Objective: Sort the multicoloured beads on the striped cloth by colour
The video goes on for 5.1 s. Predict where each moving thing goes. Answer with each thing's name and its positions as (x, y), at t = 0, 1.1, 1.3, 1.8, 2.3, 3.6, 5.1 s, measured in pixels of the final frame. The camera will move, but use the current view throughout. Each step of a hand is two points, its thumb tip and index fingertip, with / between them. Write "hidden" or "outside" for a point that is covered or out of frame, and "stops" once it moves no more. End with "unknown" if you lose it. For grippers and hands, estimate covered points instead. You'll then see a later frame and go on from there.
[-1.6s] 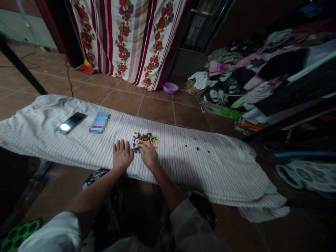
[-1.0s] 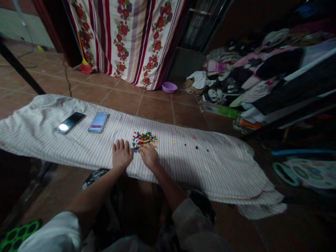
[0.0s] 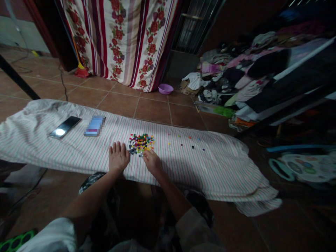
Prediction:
light blue bead: hidden hidden hidden (156, 154) (169, 153) (162, 155) (171, 155)
right hand: (146, 157)/(142, 155) (141, 158)/(139, 156) (141, 158)/(139, 157) (157, 157)/(155, 155) (172, 157)/(168, 154) (163, 156)/(162, 157) (141, 150)/(141, 151)

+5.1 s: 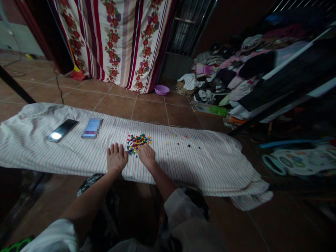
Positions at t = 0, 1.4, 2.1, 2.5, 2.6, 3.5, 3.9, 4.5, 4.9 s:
pale pink bead: (139, 148) (180, 153) stops
right hand: (139, 150)/(139, 152) (181, 155)/(178, 153) (182, 157)/(179, 155) (182, 157)/(180, 154) (182, 156)/(180, 155) (135, 156)/(133, 154) stops

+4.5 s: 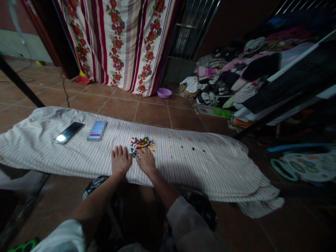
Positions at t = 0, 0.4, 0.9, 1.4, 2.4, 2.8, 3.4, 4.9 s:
black bead: hidden hidden hidden hidden hidden hidden (137, 152) (196, 150)
right hand: (138, 157)/(137, 155) (137, 157)/(136, 155) (138, 157)/(136, 155) (140, 153)/(137, 152) (136, 155)/(133, 155) (135, 156)/(133, 155) (137, 154)/(135, 152) (197, 151)/(194, 149)

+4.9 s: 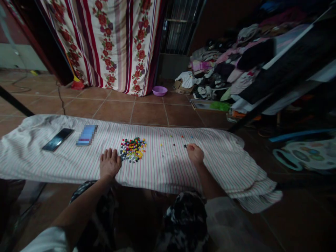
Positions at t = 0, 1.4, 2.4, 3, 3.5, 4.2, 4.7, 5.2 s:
red bead: hidden hidden hidden hidden hidden hidden (126, 144) (169, 148)
right hand: (189, 148)/(186, 146) (136, 155)/(127, 151) (128, 150)/(128, 150) (131, 154)/(125, 151) (132, 152)/(126, 148) (126, 146)/(127, 145) (127, 146)/(126, 145) (171, 152)/(166, 148)

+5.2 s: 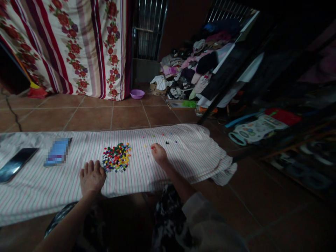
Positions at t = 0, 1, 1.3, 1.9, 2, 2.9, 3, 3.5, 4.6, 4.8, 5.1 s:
red bead: (153, 148) (170, 152) (170, 152) hidden hidden (170, 152) stops
dark blue bead: hidden hidden hidden hidden hidden hidden hidden hidden (122, 160) (138, 152) (170, 143)
right hand: (155, 151)/(150, 148) (173, 154)/(168, 152) (172, 154)/(168, 152) (161, 149)/(158, 148) (156, 150)/(152, 149) (125, 163)/(121, 164) (123, 165)/(119, 166) (118, 166)/(117, 167) (125, 161)/(123, 161) (138, 154)/(137, 154) (171, 146)/(168, 144)

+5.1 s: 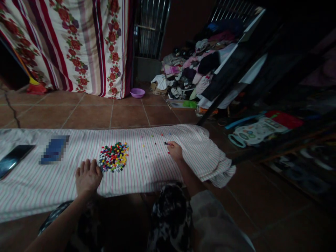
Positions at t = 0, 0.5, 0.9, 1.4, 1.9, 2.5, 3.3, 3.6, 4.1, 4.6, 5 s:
dark blue bead: (168, 143) (175, 142) stops
white bead: hidden hidden hidden hidden hidden hidden hidden (102, 152) (111, 149) (161, 144) (178, 149)
right hand: (169, 147)/(166, 145) (177, 144)/(174, 142) (176, 145)/(173, 142) (177, 143)/(175, 141) (134, 146)/(130, 145) (113, 153)/(107, 154) (102, 156)/(101, 158) (103, 156)/(101, 157) (114, 153)/(109, 151) (161, 146)/(159, 145) (180, 151)/(177, 150)

